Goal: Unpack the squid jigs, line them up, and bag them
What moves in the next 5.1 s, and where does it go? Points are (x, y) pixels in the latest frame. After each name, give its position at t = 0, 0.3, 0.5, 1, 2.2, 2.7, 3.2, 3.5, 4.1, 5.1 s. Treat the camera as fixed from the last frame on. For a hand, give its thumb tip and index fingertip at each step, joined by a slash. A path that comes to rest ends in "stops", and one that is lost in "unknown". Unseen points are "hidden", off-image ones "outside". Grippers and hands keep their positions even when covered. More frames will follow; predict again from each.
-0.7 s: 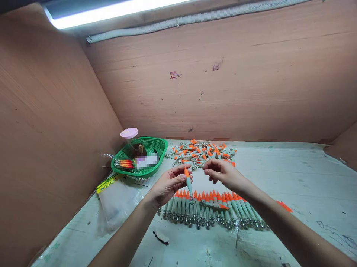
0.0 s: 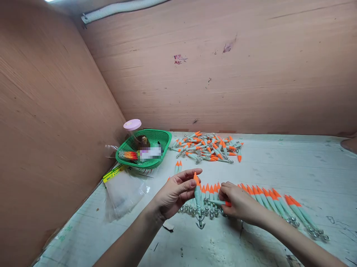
orange-tipped pale green squid jig: (198, 197) (199, 202) (198, 203) (173, 189) (194, 217) (196, 224) stops
orange-tipped pale green squid jig: (219, 202) (219, 201) (222, 195) (201, 163) hidden hidden hidden hidden hidden hidden
left hand: (199, 183)/(199, 172) (199, 188)/(200, 176) (199, 189)/(199, 178) (171, 179)/(171, 170) (192, 200)/(194, 196) (195, 204)/(197, 198) stops
right hand: (228, 206)/(225, 204) (226, 205)/(225, 203) (221, 195)/(223, 195) (197, 162)/(201, 163) (196, 214)/(202, 226) (197, 214)/(204, 230) (195, 222)/(201, 228) (194, 220)/(197, 227) (196, 219)/(196, 228) (196, 217)/(202, 229)

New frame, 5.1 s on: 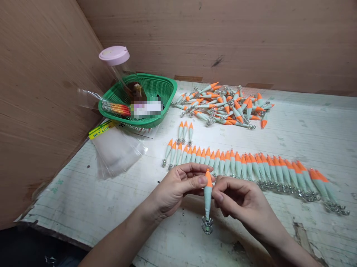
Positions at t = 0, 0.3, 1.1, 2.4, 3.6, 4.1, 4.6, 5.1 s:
orange-tipped pale green squid jig: (208, 198) (207, 197) (208, 198) (210, 198) hidden hidden (185, 129) (185, 129)
orange-tipped pale green squid jig: hidden hidden hidden hidden hidden hidden (221, 96) (258, 125)
orange-tipped pale green squid jig: hidden hidden hidden hidden hidden hidden (270, 97) (273, 124)
left hand: (210, 179)/(210, 171) (211, 179)/(211, 171) (214, 184)/(212, 175) (212, 180)/(208, 172) (179, 118)/(180, 120) (202, 106)/(206, 106) (224, 94)/(220, 92) (268, 133)/(248, 120)
right hand: (210, 193)/(215, 205) (207, 199)/(214, 204) (205, 198)/(218, 211) (216, 194)/(218, 209) (281, 140)/(272, 155) (242, 107)/(238, 109) (263, 89)/(262, 95) (280, 112)/(271, 117)

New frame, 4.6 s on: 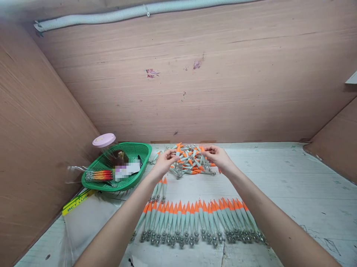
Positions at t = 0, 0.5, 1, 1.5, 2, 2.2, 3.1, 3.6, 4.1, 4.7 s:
orange-tipped pale green squid jig: (176, 159) (185, 191) (163, 181) (167, 193) stops
orange-tipped pale green squid jig: (205, 157) (193, 186) (179, 184) (173, 192) stops
orange-tipped pale green squid jig: hidden hidden hidden hidden hidden (172, 153) (167, 153) (181, 160) (201, 173) (208, 203)
orange-tipped pale green squid jig: hidden hidden hidden hidden hidden hidden hidden (205, 183) (223, 206) (226, 208)
orange-tipped pale green squid jig: hidden hidden hidden hidden hidden hidden hidden hidden (209, 205) (218, 185)
left hand: (179, 157)/(178, 154) (195, 190)/(189, 178) (172, 174)/(170, 174) (170, 182)/(169, 179) (171, 167)/(174, 169) (170, 163)/(173, 163) (171, 155)/(169, 155) (182, 159)/(180, 160) (202, 173)/(200, 175) (210, 203)/(213, 201)
right hand: (200, 153)/(203, 154) (195, 177)/(198, 176) (178, 175)/(183, 176) (175, 181)/(178, 180) (200, 160)/(198, 161) (211, 167)/(210, 169) (186, 179)/(184, 177) (207, 172)/(206, 177) (222, 191)/(217, 197) (228, 194)/(222, 194)

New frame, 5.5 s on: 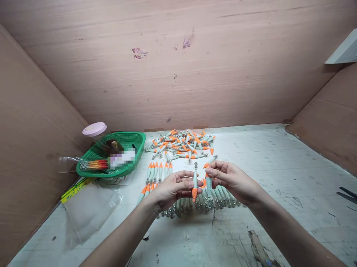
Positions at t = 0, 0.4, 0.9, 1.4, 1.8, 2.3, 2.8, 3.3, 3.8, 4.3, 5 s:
orange-tipped pale green squid jig: (195, 183) (177, 166) (178, 172) hidden hidden hidden hidden hidden (180, 168) stops
orange-tipped pale green squid jig: (209, 182) (196, 164) (182, 172) hidden hidden hidden hidden hidden (190, 166) stops
orange-tipped pale green squid jig: (210, 162) (210, 162) (210, 161) (209, 163) (218, 159) (224, 156) (229, 159) (244, 153) (239, 164) (232, 166) (232, 166)
orange-tipped pale green squid jig: hidden hidden hidden hidden (199, 144) (202, 152) (206, 152) (222, 158) (232, 164) hidden hidden
left hand: (197, 184)/(197, 177) (179, 160)/(177, 158) (181, 166)/(178, 161) (187, 156)/(191, 157) (196, 157)/(201, 157) (200, 150)/(203, 148) (207, 152)/(208, 148) (221, 155)/(219, 157) (232, 163)/(228, 153) (203, 151)/(206, 153) (210, 138)/(212, 140)
right hand: (206, 172)/(208, 175) (192, 154)/(196, 156) (181, 160)/(182, 162) (215, 163)/(208, 163) (214, 159)/(215, 159) (225, 152)/(222, 151) (227, 153)/(224, 151) (235, 148)/(237, 149) (229, 156)/(229, 157) (208, 147)/(209, 147) (231, 132)/(227, 134)

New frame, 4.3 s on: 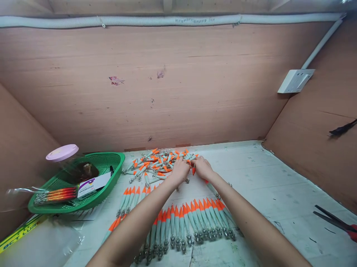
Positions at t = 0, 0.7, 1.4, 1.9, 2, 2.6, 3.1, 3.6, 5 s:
orange-tipped pale green squid jig: hidden (190, 157) (201, 181) (194, 182) (195, 184) (212, 185) (211, 187) stops
orange-tipped pale green squid jig: hidden (205, 155) (219, 172) (202, 180) (202, 182) (218, 186) (205, 186) stops
left hand: (185, 170)/(188, 173) (189, 157)/(192, 159) (202, 174)/(198, 164) (200, 176)/(193, 170) (201, 179)/(193, 171) (207, 184)/(206, 177) (167, 179)/(169, 179) (171, 170)/(175, 173) (166, 151)/(169, 149)
right hand: (190, 166)/(191, 166) (208, 152)/(205, 153) (218, 169)/(215, 165) (195, 173)/(198, 173) (196, 171)/(198, 171) (214, 180)/(219, 182) (205, 175)/(203, 178) (216, 158)/(212, 160) (187, 172)/(188, 170)

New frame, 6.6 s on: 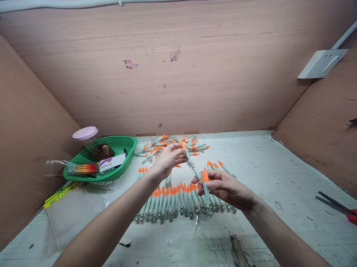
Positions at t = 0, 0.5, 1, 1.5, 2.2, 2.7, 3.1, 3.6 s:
orange-tipped pale green squid jig: (187, 154) (205, 167) (206, 168) (207, 169) (207, 169) hidden hidden hidden
orange-tipped pale green squid jig: (206, 187) (233, 178) (231, 193) (231, 186) (223, 186) (205, 163) (201, 169) (201, 171)
orange-tipped pale green squid jig: (197, 174) (226, 165) (220, 182) (202, 178) (203, 186) (194, 166) (196, 173) (196, 173)
left hand: (188, 149)/(182, 148) (206, 165)/(203, 159) (225, 174)/(227, 178) (202, 175)/(208, 175) (206, 188)/(205, 179) (194, 162)/(193, 157) (189, 159)/(187, 155) (183, 153)/(180, 149)
right hand: (207, 186)/(203, 187) (234, 173)/(228, 172) (233, 183)/(221, 178) (234, 181)/(227, 181) (224, 183)/(221, 179) (203, 161)/(205, 159) (199, 161)/(199, 160) (188, 144)/(189, 143)

